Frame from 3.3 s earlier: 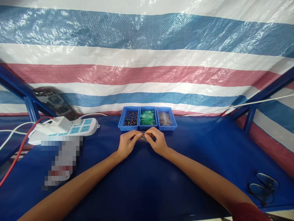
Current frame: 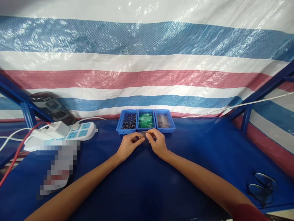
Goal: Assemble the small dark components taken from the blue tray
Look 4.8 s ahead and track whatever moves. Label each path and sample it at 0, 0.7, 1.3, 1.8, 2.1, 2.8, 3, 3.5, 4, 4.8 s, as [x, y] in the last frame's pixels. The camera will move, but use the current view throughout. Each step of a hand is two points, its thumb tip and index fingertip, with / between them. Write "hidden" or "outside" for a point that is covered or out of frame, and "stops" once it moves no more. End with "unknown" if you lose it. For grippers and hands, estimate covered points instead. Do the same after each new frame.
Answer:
right hand: [147, 134]/[146, 136] [145, 137]/[144, 139] [145, 137]/[144, 140] [144, 137]/[143, 140] [146, 136]/[145, 138] [146, 137]/[145, 139] [146, 136]/[145, 138] [144, 138]/[144, 141] [144, 141]/[145, 144] [144, 138]/[144, 139]

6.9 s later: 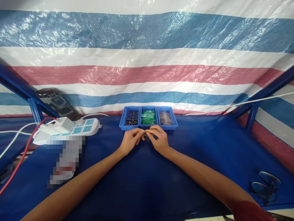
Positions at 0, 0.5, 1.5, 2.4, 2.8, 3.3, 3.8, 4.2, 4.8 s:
left hand: [144, 131]/[145, 134] [142, 130]/[143, 129] [143, 132]/[145, 131] [143, 133]/[142, 127] [144, 134]/[141, 125] [144, 132]/[144, 135] [143, 132]/[144, 131] [142, 132]/[142, 127] [140, 132]/[137, 126]

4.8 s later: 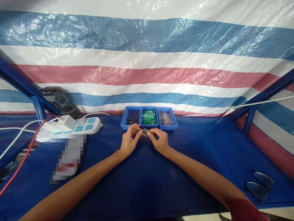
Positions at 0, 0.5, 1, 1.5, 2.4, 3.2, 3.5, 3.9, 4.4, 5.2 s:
small clear plastic bag: [145, 133] [164, 117] hidden hidden hidden hidden hidden hidden hidden hidden
small dark component: hidden [155, 130] [154, 131] [147, 132] [148, 132] [147, 133] [147, 132] [145, 132] [147, 130] [145, 135]
left hand: [142, 132]/[139, 126] [139, 129]/[139, 129] [139, 128]/[141, 132] [140, 129]/[141, 130] [146, 135]/[147, 132] [145, 133]/[145, 136] [145, 134]/[147, 133] [145, 134]/[145, 132] [144, 132]/[148, 129] [144, 133]/[146, 136]
right hand: [149, 133]/[148, 135] [165, 116]/[163, 114] [157, 136]/[156, 134] [149, 133]/[148, 133] [150, 133]/[148, 132] [148, 135]/[147, 135] [149, 133]/[148, 133] [150, 133]/[148, 136] [151, 132]/[148, 133] [147, 137]/[146, 135]

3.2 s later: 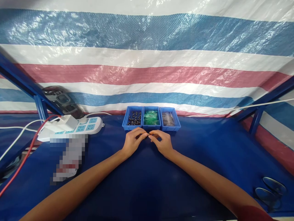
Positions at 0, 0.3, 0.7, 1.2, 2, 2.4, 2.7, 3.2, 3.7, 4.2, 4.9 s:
left hand: [147, 134]/[147, 136] [147, 135]/[149, 133] [147, 135]/[147, 133] [146, 133]/[150, 129] [146, 134]/[148, 136] [147, 134]/[148, 136] [148, 135]/[149, 132] [145, 134]/[148, 130] [146, 135]/[147, 132] [148, 136]/[149, 134] [145, 134]/[145, 132]

